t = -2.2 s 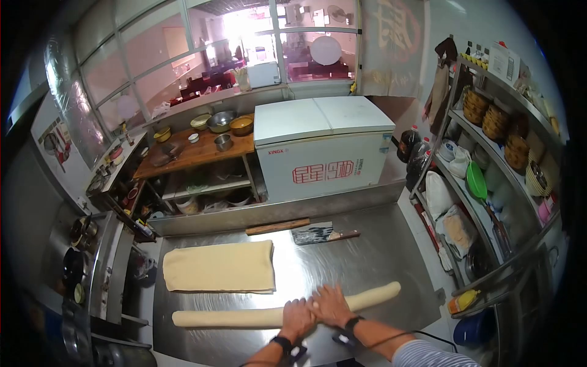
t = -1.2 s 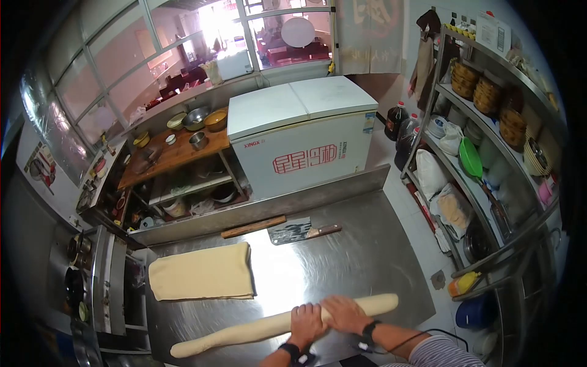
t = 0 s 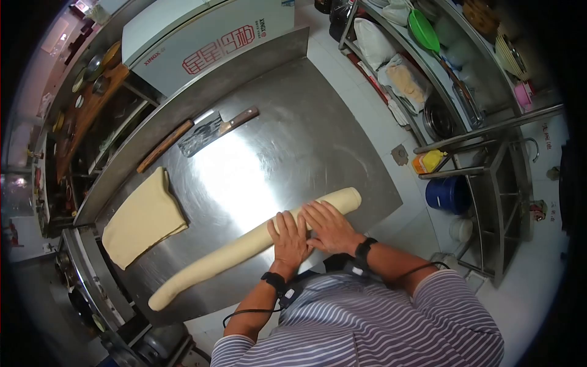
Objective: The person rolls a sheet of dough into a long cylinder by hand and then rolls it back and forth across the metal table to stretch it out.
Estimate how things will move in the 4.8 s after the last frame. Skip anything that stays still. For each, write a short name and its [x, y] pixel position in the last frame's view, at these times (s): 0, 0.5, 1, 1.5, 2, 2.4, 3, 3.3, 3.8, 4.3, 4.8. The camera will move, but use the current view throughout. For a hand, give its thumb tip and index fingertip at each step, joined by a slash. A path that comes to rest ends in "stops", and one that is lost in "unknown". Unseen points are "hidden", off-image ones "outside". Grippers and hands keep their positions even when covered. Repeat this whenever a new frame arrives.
long dough roll: [249, 244] [246, 235] [228, 233] [234, 240] [229, 249] [201, 277] [205, 286] [200, 270] [207, 272] [207, 288] [194, 280]
left hand: [311, 233]/[298, 209] [325, 228]/[315, 200] [313, 175]/[297, 156] [329, 188]/[309, 160] [322, 264]/[309, 239] [164, 287]/[153, 280] [186, 302]/[175, 294] [163, 274]/[161, 273] [170, 283]/[166, 281] [192, 318]/[172, 300] [178, 305]/[159, 289]
right hand: [305, 242]/[303, 211] [315, 225]/[318, 191] [302, 165]/[299, 142] [316, 171]/[313, 151] [339, 232]/[333, 206] [241, 251]/[232, 237] [194, 298]/[188, 282] [170, 278]/[164, 265] [171, 283]/[165, 268] [182, 309]/[173, 294] [172, 308]/[161, 293]

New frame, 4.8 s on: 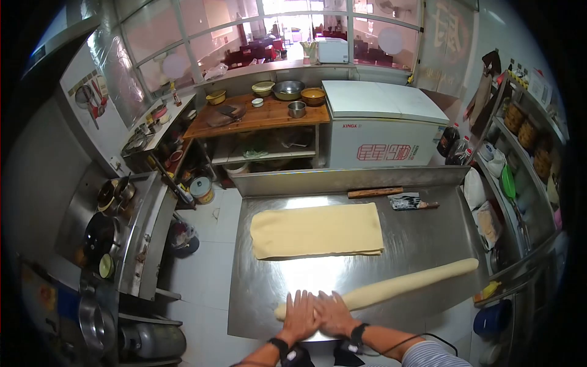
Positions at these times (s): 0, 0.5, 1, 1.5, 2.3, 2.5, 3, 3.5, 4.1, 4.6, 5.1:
long dough roll: [383, 290] [379, 289] [380, 301] [386, 288] [376, 288] [376, 285] [383, 296] [401, 291] [402, 289] [411, 276] [415, 277]
left hand: [325, 317]/[309, 294] [311, 280]/[297, 268] [308, 324]/[290, 305] [304, 326]/[288, 305] [320, 292]/[311, 282] [320, 280]/[308, 278] [320, 309]/[312, 288] [396, 306]/[392, 286] [408, 302]/[402, 282] [413, 268]/[400, 265] [419, 275]/[409, 267]
right hand: [315, 317]/[310, 299] [302, 283]/[300, 270] [297, 322]/[291, 306] [293, 323]/[290, 305] [333, 293]/[337, 283] [332, 284]/[338, 274] [386, 300]/[391, 283] [399, 296]/[400, 284] [404, 291]/[408, 275] [412, 264]/[412, 252] [422, 270]/[419, 259]

